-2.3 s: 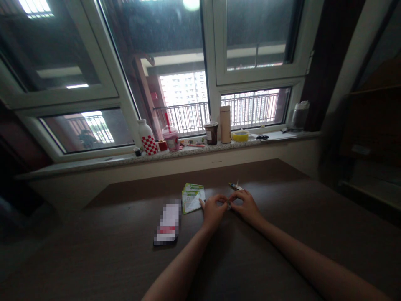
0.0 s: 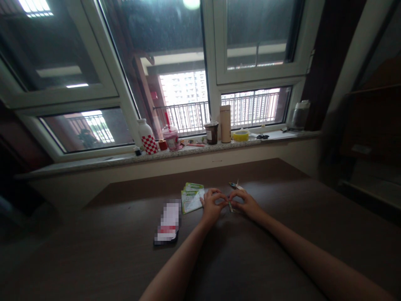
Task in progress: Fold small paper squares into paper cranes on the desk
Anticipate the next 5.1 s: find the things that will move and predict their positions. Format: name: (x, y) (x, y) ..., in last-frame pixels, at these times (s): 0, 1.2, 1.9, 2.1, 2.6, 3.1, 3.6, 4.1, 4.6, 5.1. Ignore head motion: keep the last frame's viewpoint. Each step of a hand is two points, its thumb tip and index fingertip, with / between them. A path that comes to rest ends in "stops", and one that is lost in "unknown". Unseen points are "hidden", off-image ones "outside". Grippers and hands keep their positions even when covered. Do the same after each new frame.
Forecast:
left hand: (226, 202)/(227, 201) (227, 200)/(227, 201) (225, 199)/(226, 198) (225, 199)/(225, 199) (225, 198)/(226, 199) (225, 199)/(226, 199) (227, 200)/(228, 200) (225, 200)/(226, 200) (220, 196)/(221, 197) (219, 196)/(221, 197)

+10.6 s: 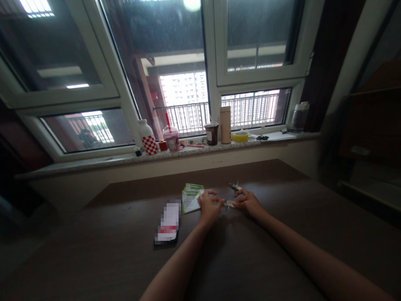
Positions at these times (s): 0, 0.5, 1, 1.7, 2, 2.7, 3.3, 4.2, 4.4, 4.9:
small paper crane: (229, 203) (230, 205) (228, 201) (228, 200) (232, 190) (236, 189) stops
green and white paper square: (192, 201) (192, 201) (192, 201) (192, 201) (192, 201) (192, 201) (193, 202) (198, 197) (200, 196) (220, 197)
left hand: (222, 201)/(222, 203) (224, 202)/(223, 204) (225, 204)/(226, 198) (223, 201)/(223, 194) (222, 202)/(221, 193) (222, 202)/(222, 196) (211, 201)/(210, 194) (202, 199)/(205, 189) (203, 198)/(207, 187) (220, 202)/(227, 202)
right hand: (232, 204)/(235, 201) (231, 205)/(234, 201) (231, 201)/(233, 204) (233, 204)/(233, 202) (237, 197)/(235, 197) (238, 194)/(235, 195) (236, 197)/(231, 196) (233, 203)/(229, 204) stops

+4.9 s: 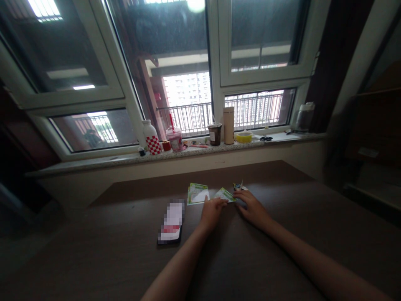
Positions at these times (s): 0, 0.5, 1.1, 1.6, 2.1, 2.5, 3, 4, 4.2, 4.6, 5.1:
green and white paper square: (223, 197) (225, 204) (225, 207) stops
left hand: (223, 203)/(230, 203) (227, 208)/(228, 206) (226, 213)/(230, 204) (225, 216)/(227, 205) (228, 218)/(226, 208) (222, 212)/(224, 216) (220, 210)/(221, 204) (222, 212)/(225, 210) stops
right hand: (239, 204)/(231, 198) (237, 211)/(230, 211) (235, 209)/(229, 210) (232, 218)/(229, 214) (231, 217)/(228, 214) (232, 215)/(230, 215) (233, 207)/(230, 208) (235, 210)/(228, 207) (234, 213)/(226, 214) (233, 210)/(229, 208) (233, 212)/(227, 208)

